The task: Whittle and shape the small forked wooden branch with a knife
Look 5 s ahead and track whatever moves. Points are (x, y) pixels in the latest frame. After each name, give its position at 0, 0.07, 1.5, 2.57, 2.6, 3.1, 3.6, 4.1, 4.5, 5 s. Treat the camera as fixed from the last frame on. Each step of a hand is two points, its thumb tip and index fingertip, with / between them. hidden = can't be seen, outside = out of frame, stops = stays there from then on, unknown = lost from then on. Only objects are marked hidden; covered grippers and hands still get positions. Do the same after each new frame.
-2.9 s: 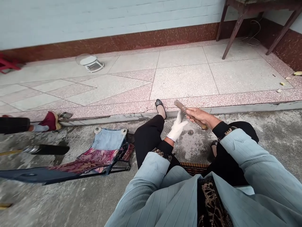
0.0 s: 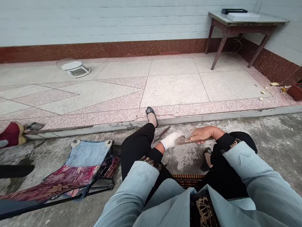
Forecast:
forked wooden branch: (193, 140) (194, 146) (195, 140) (195, 125) (194, 127) (194, 126) (196, 143) (196, 136) (196, 123) (198, 132)
right hand: (190, 143)/(197, 145) (190, 148)/(198, 148) (194, 140)/(201, 143) (192, 123)/(193, 129) (192, 126)/(194, 133) (189, 125)/(195, 130) (192, 143)/(201, 143) (193, 136)/(197, 141) (191, 121)/(195, 128) (189, 134)/(196, 136)

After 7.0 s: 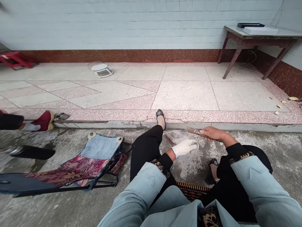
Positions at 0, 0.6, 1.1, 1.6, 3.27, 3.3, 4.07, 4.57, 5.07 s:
forked wooden branch: (201, 133) (206, 132) (204, 151) (205, 143) (209, 140) (209, 136) (206, 136) (207, 148) (202, 149)
left hand: (198, 147)/(198, 150) (198, 148)/(198, 152) (194, 139)/(194, 142) (195, 140)/(195, 143) (197, 142)/(197, 145) (198, 143)/(198, 147) (199, 145)/(200, 147) (196, 143)/(196, 145) unknown
right hand: (199, 133)/(204, 139) (201, 131)/(207, 138) (203, 149)/(210, 154) (203, 141)/(208, 148) (202, 140)/(213, 143) (202, 136)/(212, 141) (200, 134)/(208, 139) (202, 147)/(213, 149) (201, 146)/(207, 152)

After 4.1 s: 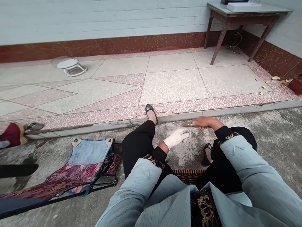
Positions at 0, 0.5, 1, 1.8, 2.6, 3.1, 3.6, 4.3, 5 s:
forked wooden branch: (195, 125) (197, 136) (193, 138) (195, 138) (196, 136) (196, 121) (199, 115) (190, 119) (182, 114)
right hand: (190, 124)/(199, 128) (193, 136)/(203, 136) (191, 136)/(197, 140) (193, 136)/(202, 139) (192, 133)/(202, 136) (194, 118)/(195, 126) (194, 111)/(197, 118) (183, 113)/(189, 121) (178, 113)/(180, 115)

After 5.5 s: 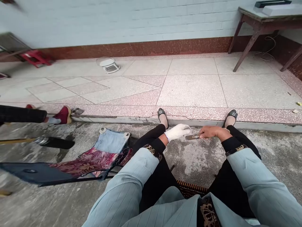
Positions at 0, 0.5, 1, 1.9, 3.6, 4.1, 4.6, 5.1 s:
forked wooden branch: (200, 136) (201, 144) (194, 146) (200, 123) (203, 121) (203, 136) (198, 143) (202, 124)
left hand: (190, 132)/(190, 134) (192, 134)/(193, 135) (186, 128)/(186, 129) (192, 137)/(192, 139) (193, 134)/(193, 137) (193, 135)/(192, 138) (188, 130)/(188, 132) (193, 134)/(193, 136)
right hand: (200, 137)/(203, 138) (201, 143)/(204, 148) (193, 146)/(198, 149) (196, 122)/(199, 128) (200, 120)/(201, 126) (199, 136)/(204, 138) (197, 144)/(204, 148) (200, 121)/(202, 127)

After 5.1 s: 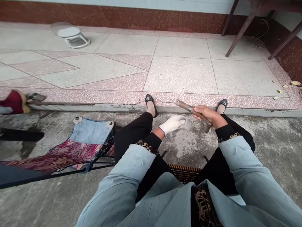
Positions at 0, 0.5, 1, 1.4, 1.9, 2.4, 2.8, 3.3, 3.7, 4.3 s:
forked wooden branch: (194, 112) (194, 125) (190, 128) (196, 114) (188, 131) (190, 133) (192, 116) (197, 112) (199, 118) (197, 109)
left hand: (185, 121)/(184, 124) (185, 125)/(184, 128) (181, 118)/(181, 120) (185, 127)/(185, 129) (178, 118)/(179, 120) (182, 123)/(182, 126) (186, 127)/(185, 131) (186, 127)/(186, 130) (187, 121)/(188, 123) (190, 125)/(190, 127)
right hand: (192, 108)/(194, 114) (191, 129)/(199, 129) (190, 128)/(191, 133) (192, 110)/(192, 116) (186, 130)/(194, 133) (188, 130)/(194, 135) (189, 111)/(190, 119) (193, 106)/(194, 114) (191, 118)/(200, 122) (194, 100)/(194, 108)

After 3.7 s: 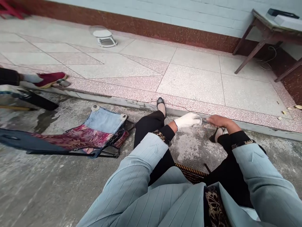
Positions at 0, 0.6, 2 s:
forked wooden branch: (210, 121) (212, 111) (223, 104)
left hand: (200, 121)/(200, 124) (202, 126)/(202, 128) (201, 106)/(202, 107)
right hand: (203, 120)/(210, 125) (211, 103)/(209, 111) (228, 95)/(220, 101)

